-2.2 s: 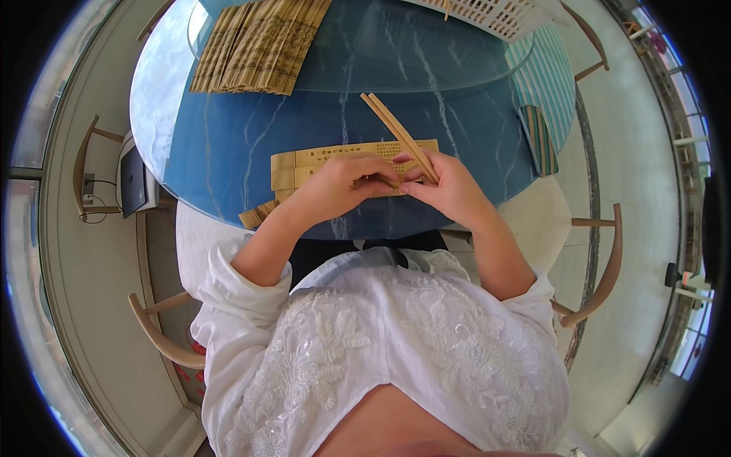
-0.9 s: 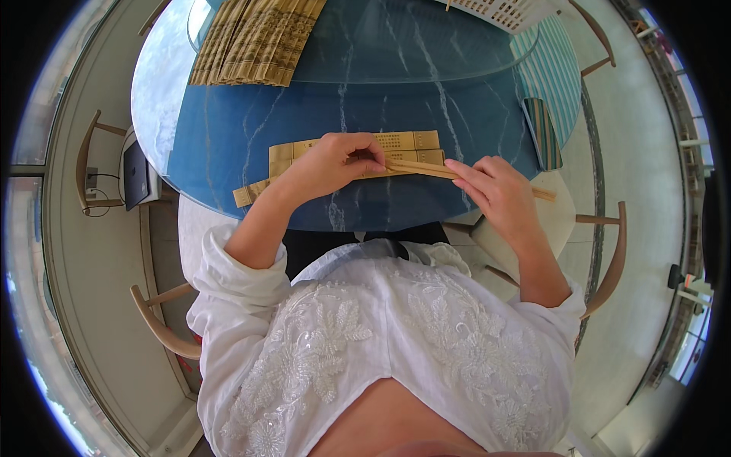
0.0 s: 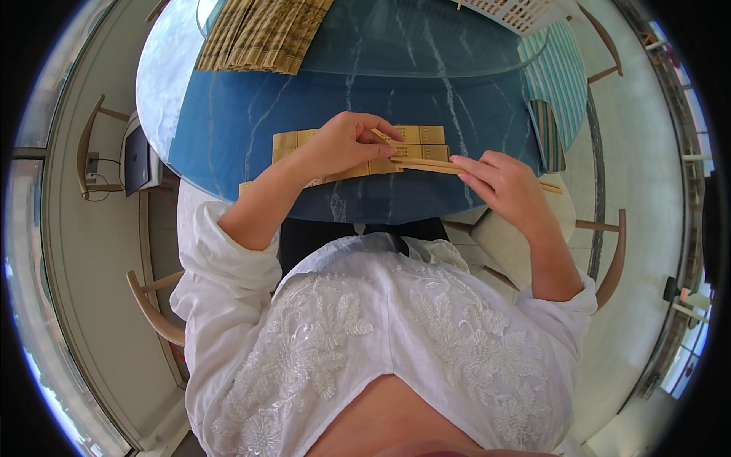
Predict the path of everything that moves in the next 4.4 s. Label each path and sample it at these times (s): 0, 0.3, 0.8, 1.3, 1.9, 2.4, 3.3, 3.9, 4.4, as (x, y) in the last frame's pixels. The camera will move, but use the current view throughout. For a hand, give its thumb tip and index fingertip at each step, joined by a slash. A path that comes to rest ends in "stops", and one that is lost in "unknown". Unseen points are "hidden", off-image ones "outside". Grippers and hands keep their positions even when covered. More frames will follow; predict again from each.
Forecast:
pair of wooden chopsticks: (471, 170) (470, 167) (472, 167) (447, 159) (441, 144) (413, 148) hidden hidden hidden
printed tan paper chopstick sleeve: (322, 175) (321, 173) (326, 181) (329, 165) (307, 168) (330, 180) (336, 190) (384, 123) (309, 17)
left hand: (392, 153)/(399, 141) (395, 155)/(399, 143) (390, 175)/(407, 140) (401, 167)/(411, 140) (352, 162)/(351, 169) (372, 168)/(370, 176) (394, 167)/(397, 168) (311, 173)/(319, 167) (290, 60)/(297, 64)
right hand: (465, 178)/(458, 161) (462, 172)/(453, 157) (467, 174)/(457, 157) (429, 169)/(422, 148) (510, 142)/(501, 134) (471, 139)/(468, 122) (425, 150)/(427, 137) (474, 75)/(470, 65) (462, 86)/(459, 71)

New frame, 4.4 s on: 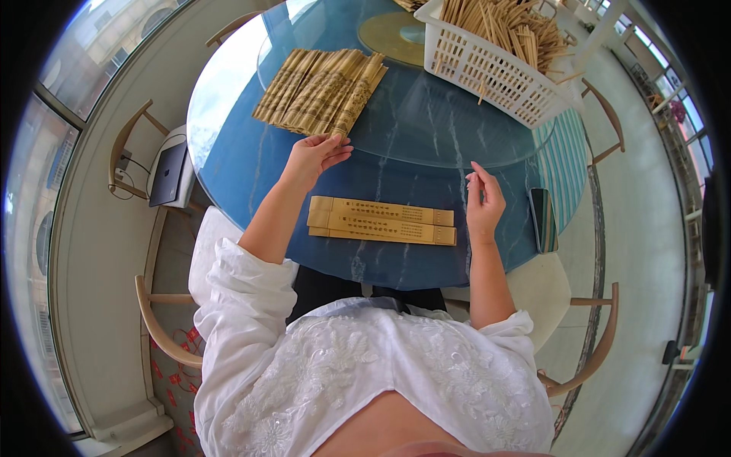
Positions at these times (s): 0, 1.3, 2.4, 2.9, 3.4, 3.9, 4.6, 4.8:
pair of wooden chopsticks: hidden hidden (444, 259) (450, 256) (466, 245) (451, 232) (415, 232) (423, 243)
printed tan paper chopstick sleeve: (382, 230) (382, 230) (382, 230) (382, 230) (379, 230) (397, 197) (368, 193) (372, 200)
left hand: (337, 132)/(341, 136) (346, 247)/(349, 224) (379, 269)/(383, 245) (323, 236)/(324, 217) (311, 217)/(314, 211) (322, 227)/(333, 227) (382, 254)/(397, 254) (378, 249)/(378, 243)
right hand: (474, 176)/(473, 162) (531, 73)/(540, 75) (448, 262)/(435, 239) (444, 261)/(442, 241) (463, 248)/(462, 228) (450, 235)/(449, 214) (401, 255)/(404, 232) (410, 258)/(409, 239)

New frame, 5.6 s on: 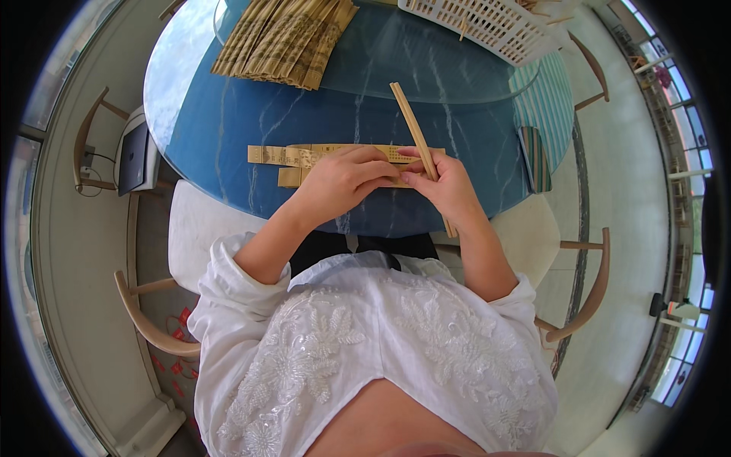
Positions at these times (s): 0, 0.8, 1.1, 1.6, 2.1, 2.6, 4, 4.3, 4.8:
pair of wooden chopsticks: (426, 158) (446, 170) (458, 185) (463, 184) (461, 180) (430, 170) (407, 165) hidden hidden
printed tan paper chopstick sleeve: (329, 159) (315, 157) (315, 159) (322, 158) (327, 164) (312, 168) (336, 176) (352, 179) (390, 164)
left hand: (389, 185)/(395, 174) (382, 166)/(380, 160) (382, 164)/(381, 158) (386, 172)/(388, 161) (363, 172)/(366, 160) (350, 169)/(351, 161) (386, 173)/(387, 167) (389, 174)/(391, 167) (335, 181)/(339, 176)
right hand: (402, 175)/(399, 153) (438, 175)/(435, 150) (448, 190)/(441, 168) (440, 188)/(432, 169) (427, 186)/(421, 165) (491, 166)/(489, 153) (410, 180)/(420, 157) (430, 164)/(429, 150) (476, 144)/(478, 131)

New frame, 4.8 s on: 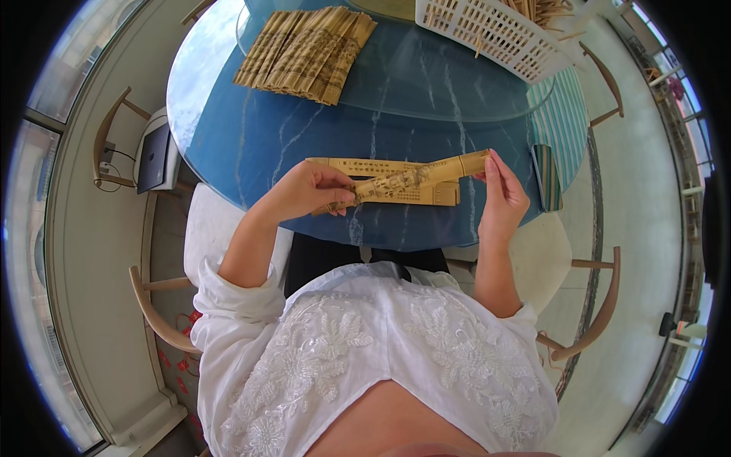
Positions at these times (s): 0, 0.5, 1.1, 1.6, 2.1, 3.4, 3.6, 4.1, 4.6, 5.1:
printed tan paper chopstick sleeve: (404, 181) (340, 69) (363, 67) stops
pair of wooden chopsticks: hidden hidden hidden hidden hidden (428, 132) (429, 141) (503, 159) (475, 190) (467, 181)
left hand: (351, 195)/(356, 190) (313, 98)/(317, 91) (322, 71)/(312, 53) (330, 90)/(335, 71) (347, 102)/(344, 84) (377, 197)/(385, 198) (376, 212)/(382, 213) (380, 223)/(383, 214) (339, 204)/(339, 182) (331, 178)/(331, 168)
right hand: (488, 163)/(491, 150) (489, 170)/(493, 152) (493, 153)/(493, 137) (508, 2)/outside (481, 1)/(498, 7) (428, 118)/(423, 114) (430, 128)/(422, 122) (497, 159)/(478, 149) (472, 193)/(471, 172) (468, 187)/(466, 166)

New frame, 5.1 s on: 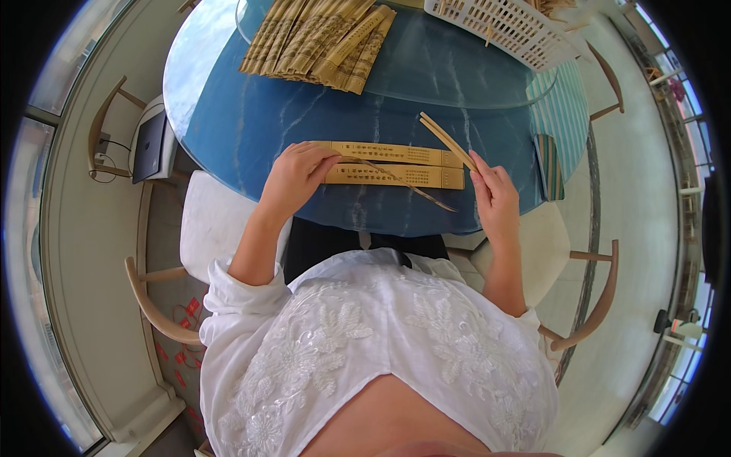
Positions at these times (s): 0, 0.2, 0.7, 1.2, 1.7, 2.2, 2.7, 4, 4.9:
pair of wooden chopsticks: (473, 168) (475, 159) (492, 154) (500, 157) (501, 160) (524, 165) (561, 176) (416, 152) (417, 155)
printed tan paper chopstick sleeve: (395, 179) (406, 109) (408, 115) (429, 153) (425, 157) (457, 148) (497, 140) (328, 170) (322, 185)
small bunch of printed tan paper sleeves: (395, 179) (396, 108) (384, 117) (410, 141) (379, 177) (386, 159) stops
left hand: (335, 162)/(336, 152) (339, 151)/(341, 151) (348, 151)/(349, 147) (354, 158)/(354, 153) (351, 156)/(351, 151) (343, 145)/(351, 136) (350, 161)/(357, 151) (379, 205)/(376, 192) (386, 200)/(394, 184)
right hand: (474, 173)/(473, 152) (479, 172)/(477, 150) (496, 165)/(495, 145) (471, 172)/(469, 158) (478, 157)/(477, 166) (503, 152)/(504, 167) (548, 156)/(548, 172) (394, 177)/(398, 178) (400, 181)/(400, 178)

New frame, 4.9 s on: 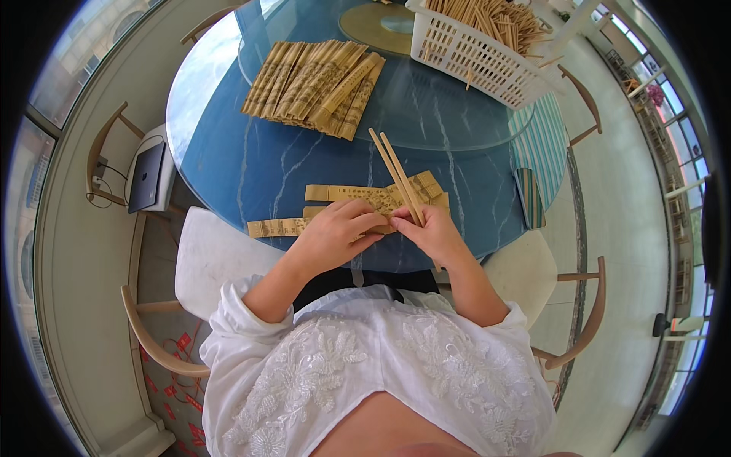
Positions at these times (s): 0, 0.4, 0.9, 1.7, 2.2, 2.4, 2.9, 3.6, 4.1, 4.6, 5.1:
pair of wooden chopsticks: (407, 197) (406, 197) (406, 202) (410, 199) (449, 207) (456, 216) (459, 214) (444, 211) (443, 187) (397, 201) hidden
printed tan paper chopstick sleeve: (320, 226) (319, 226) (323, 220) (327, 216) (315, 212) (316, 211) (321, 208) (331, 221) (329, 227) (342, 234) (353, 231)
left hand: (379, 239)/(387, 224) (379, 238)/(381, 228) (384, 241)/(384, 231) (387, 237)/(387, 225) (377, 218)/(373, 205) (378, 215)/(374, 203) (382, 220)/(383, 200) (376, 224)/(380, 220) (372, 217)/(372, 216) (390, 214)/(390, 214) (393, 215)/(395, 216)
right hand: (392, 221)/(391, 218) (392, 224)/(391, 220) (390, 229)/(393, 223) (392, 227)/(396, 221) (451, 213)/(447, 191) (459, 224)/(454, 203) (455, 223)/(450, 206) (426, 219)/(417, 199) (501, 179)/(504, 162) (413, 208)/(412, 181) (408, 219)/(417, 194)

